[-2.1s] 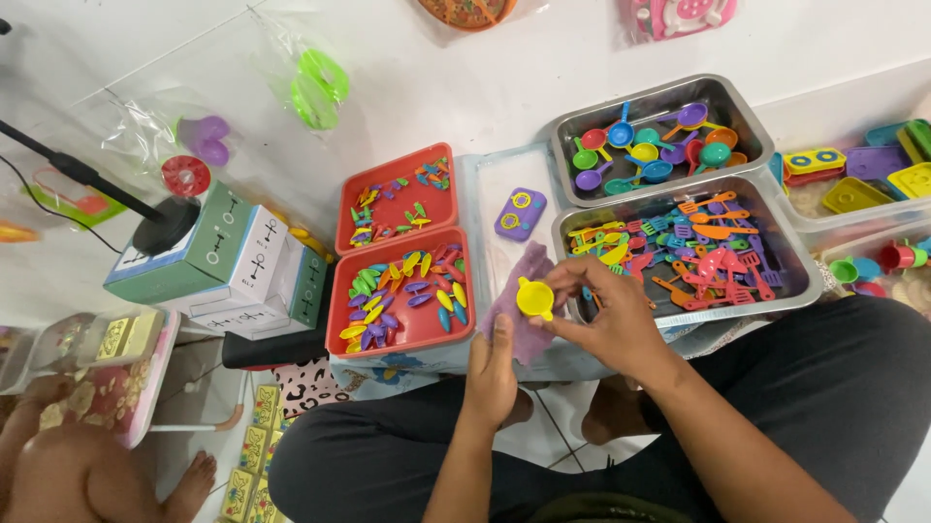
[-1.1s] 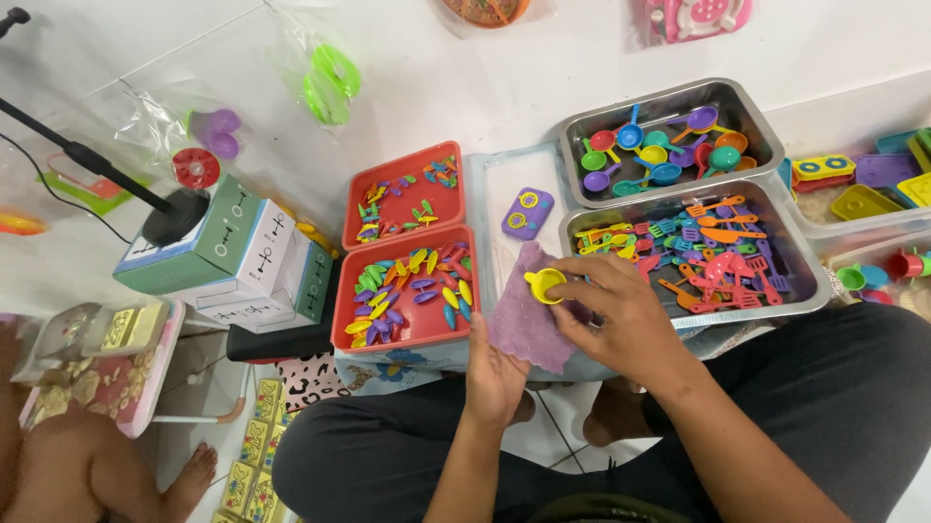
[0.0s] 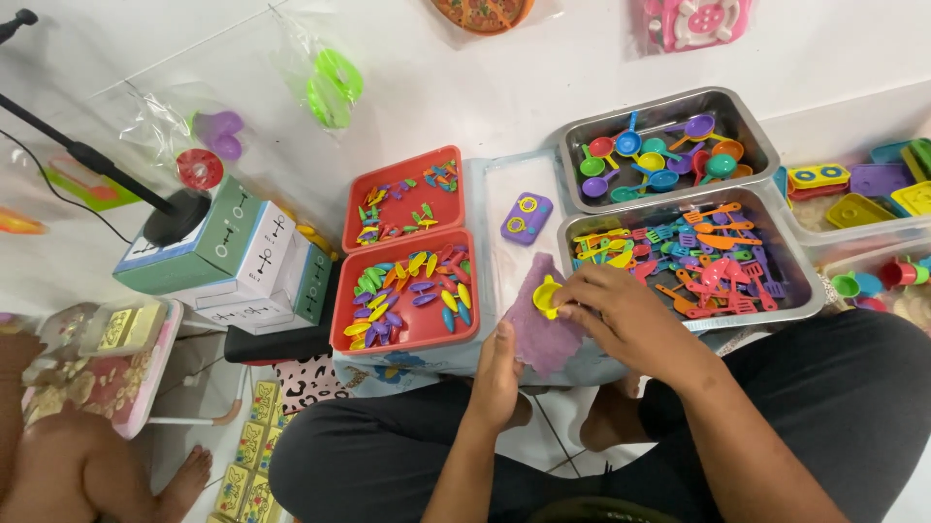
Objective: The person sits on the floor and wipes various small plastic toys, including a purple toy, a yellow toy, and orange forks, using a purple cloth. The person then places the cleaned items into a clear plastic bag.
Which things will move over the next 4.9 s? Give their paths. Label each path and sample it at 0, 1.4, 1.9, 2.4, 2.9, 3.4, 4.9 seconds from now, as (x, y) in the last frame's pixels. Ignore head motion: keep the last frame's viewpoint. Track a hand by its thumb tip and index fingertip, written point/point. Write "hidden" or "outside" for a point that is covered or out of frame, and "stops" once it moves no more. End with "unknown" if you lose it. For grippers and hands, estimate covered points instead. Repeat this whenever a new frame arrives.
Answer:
purple cloth: (540, 325) (523, 358) (532, 331) (498, 327) (499, 330) (476, 298) (491, 301)
yellow toy pot: (547, 298) (524, 335) (537, 196) (513, 204) stops
purple toy frying pan: (698, 128) (698, 128) (698, 128) (681, 145) (667, 159) (519, 234) hidden
left hand: (498, 331)/(527, 333) (504, 320)/(525, 344) (513, 339)/(521, 315) (473, 327)/(494, 314) (473, 330)/(492, 319) (474, 306)/(486, 273) (484, 308)/(500, 303)
right hand: (565, 320)/(556, 317) (523, 355)/(524, 351) (536, 208)/(541, 183) (633, 145)/(642, 135) (679, 150)/(685, 142) (601, 237)/(600, 230) (513, 342)/(500, 328)

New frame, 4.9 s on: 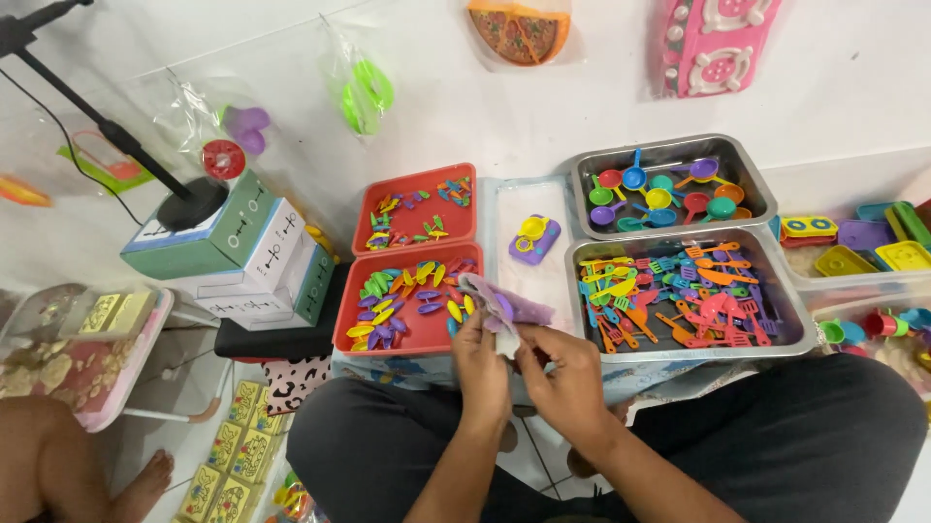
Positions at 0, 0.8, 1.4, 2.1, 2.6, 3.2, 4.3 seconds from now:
purple cloth: (503, 309) (540, 332) (517, 363) (509, 362) (510, 349) (497, 327) (519, 332)
purple toy frying pan: hidden hidden (518, 231) (514, 228) (523, 211) stops
left hand: (496, 315)/(511, 313) (534, 339)/(529, 350) (485, 344)/(526, 334) (492, 354)/(514, 327) (506, 355)/(520, 335) (468, 321)/(485, 311) (490, 325)/(506, 315)
right hand: (523, 350)/(513, 335) (556, 308)/(547, 295) (524, 222)/(528, 213) (529, 248)/(497, 220) (569, 224)/(560, 206) (678, 280)/(680, 253) (619, 299)/(618, 253)

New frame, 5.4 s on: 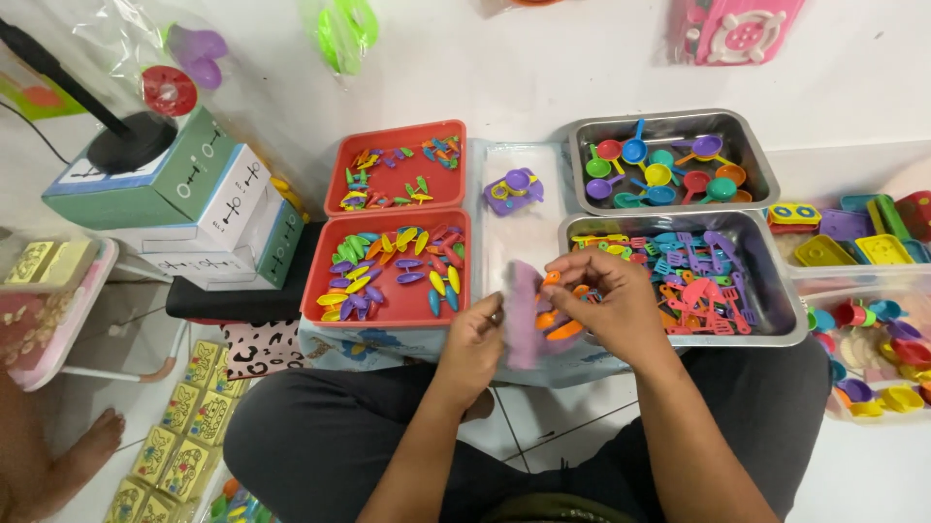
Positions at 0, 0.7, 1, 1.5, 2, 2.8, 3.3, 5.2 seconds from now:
purple cloth: (522, 314) (551, 272) (541, 288) (547, 286) (558, 295) (547, 298) (527, 299) (508, 301)
orange toy utensil set: (560, 309) (585, 265) (553, 320) (588, 278) (578, 271) (563, 260) (555, 260) (526, 261)
left hand: (516, 321)/(526, 299) (545, 272)/(547, 250) (530, 272)/(535, 268) (546, 288)/(548, 266) (553, 300)/(552, 289) (532, 288)/(534, 279) (534, 289)/(527, 282) (513, 272)/(508, 282)
right hand: (546, 296)/(547, 269) (572, 260)/(564, 246) (558, 274)/(553, 261) (559, 271)/(554, 260) (571, 271)/(563, 262) (580, 256)/(587, 241) (554, 280)/(557, 256) unknown

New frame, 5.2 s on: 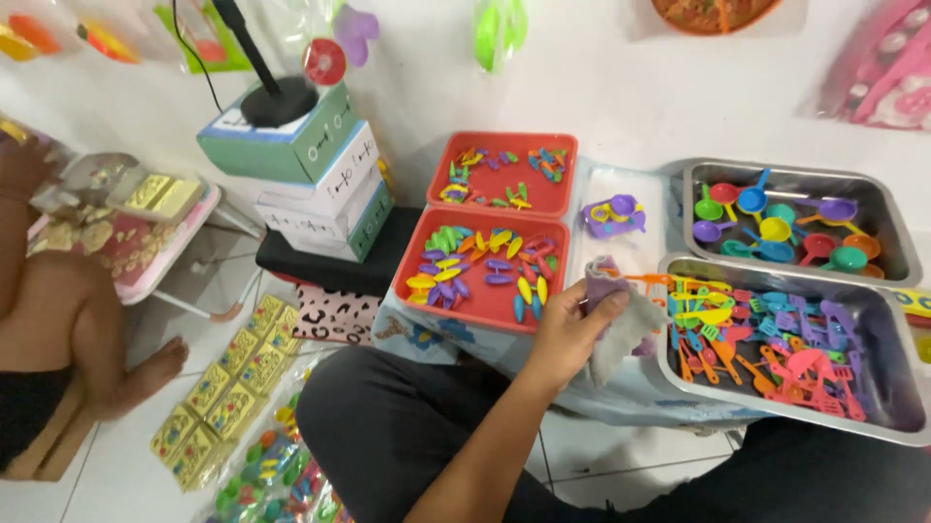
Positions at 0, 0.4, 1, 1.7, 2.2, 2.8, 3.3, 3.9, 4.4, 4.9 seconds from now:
purple cloth: (617, 320) (625, 325) (640, 339) (626, 325) (631, 316) (641, 328) (631, 322) (644, 332) (624, 312) (622, 318)
orange toy utensil set: (647, 285) (658, 286) (694, 304) (681, 303) (685, 288) (668, 274) (659, 280) (691, 292) (699, 302) (680, 295)
left hand: (631, 292)/(621, 301) (634, 299)/(621, 284) (645, 316)/(643, 311) (592, 280)/(626, 277) (601, 287)/(627, 284) (629, 309)/(636, 302) (616, 292)/(620, 309) (647, 321)/(645, 313) (616, 290)/(626, 306) (637, 311)/(614, 324)

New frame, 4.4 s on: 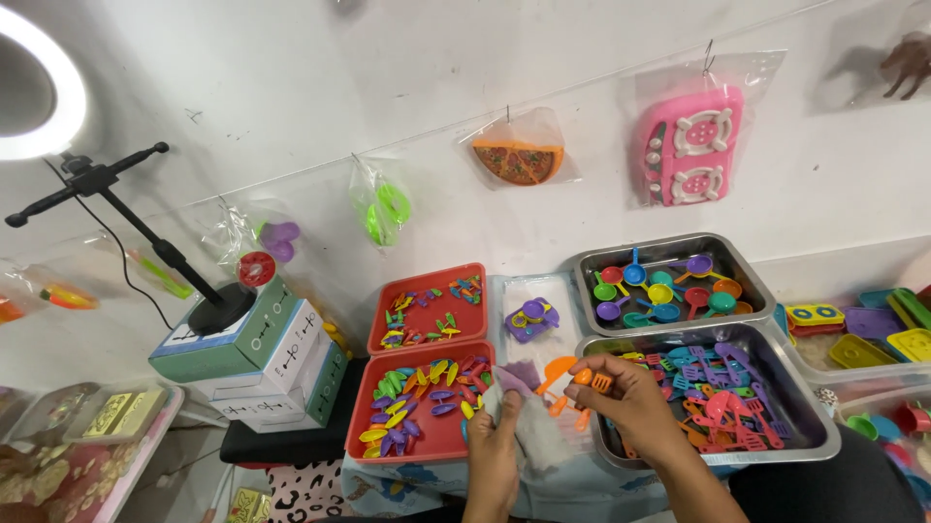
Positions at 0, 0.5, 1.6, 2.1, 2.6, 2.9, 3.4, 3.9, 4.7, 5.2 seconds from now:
purple cloth: (527, 414) (532, 418) (491, 410) (507, 406) (541, 418) (538, 449) (531, 454) (556, 461) (588, 409) (597, 427)
orange toy utensil set: (572, 386) (559, 387) (541, 345) stops
left hand: (512, 397)/(528, 408) (541, 408)/(528, 426) (462, 404)/(484, 382) (479, 402)/(509, 379) (535, 431)/(528, 417) (539, 435)/(538, 425) (539, 441)/(530, 423) (541, 485)/(524, 417) (372, 336)/(389, 317) (416, 336)/(425, 314)
right hand: (574, 395)/(572, 375) (564, 398)/(565, 389) (533, 360)/(560, 317) (520, 395)/(524, 399) (555, 423)/(560, 404) (556, 438)/(552, 419) (561, 448)/(551, 433) (566, 471)/(560, 457) (601, 420)/(599, 406) (608, 440)/(611, 421)

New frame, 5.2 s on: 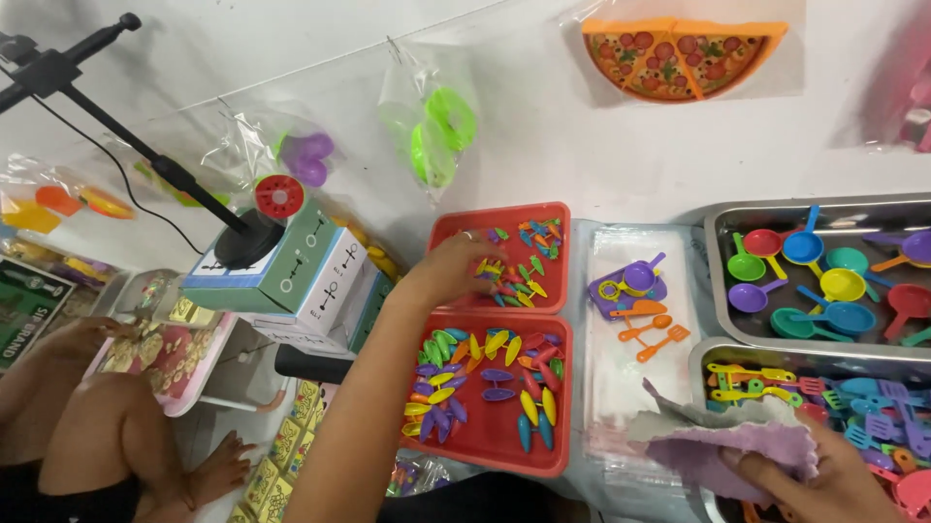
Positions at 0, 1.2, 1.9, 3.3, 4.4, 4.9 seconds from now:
purple cloth: (724, 445) (745, 404) (643, 476) (640, 473) (632, 456) (655, 468)
small green toy vegetable: hidden (597, 348) hidden hidden (656, 434) hidden
left hand: (489, 293)/(503, 263) (587, 359)/(591, 326) (629, 488)/(628, 469) (618, 467)/(621, 432) (632, 483)/(619, 453) (638, 490)/(626, 453)
right hand: (740, 470)/(747, 439) (761, 420)/(758, 388) (661, 488)/(660, 473) (633, 484)/(645, 476) (656, 456)/(646, 462) (645, 462)/(650, 468)

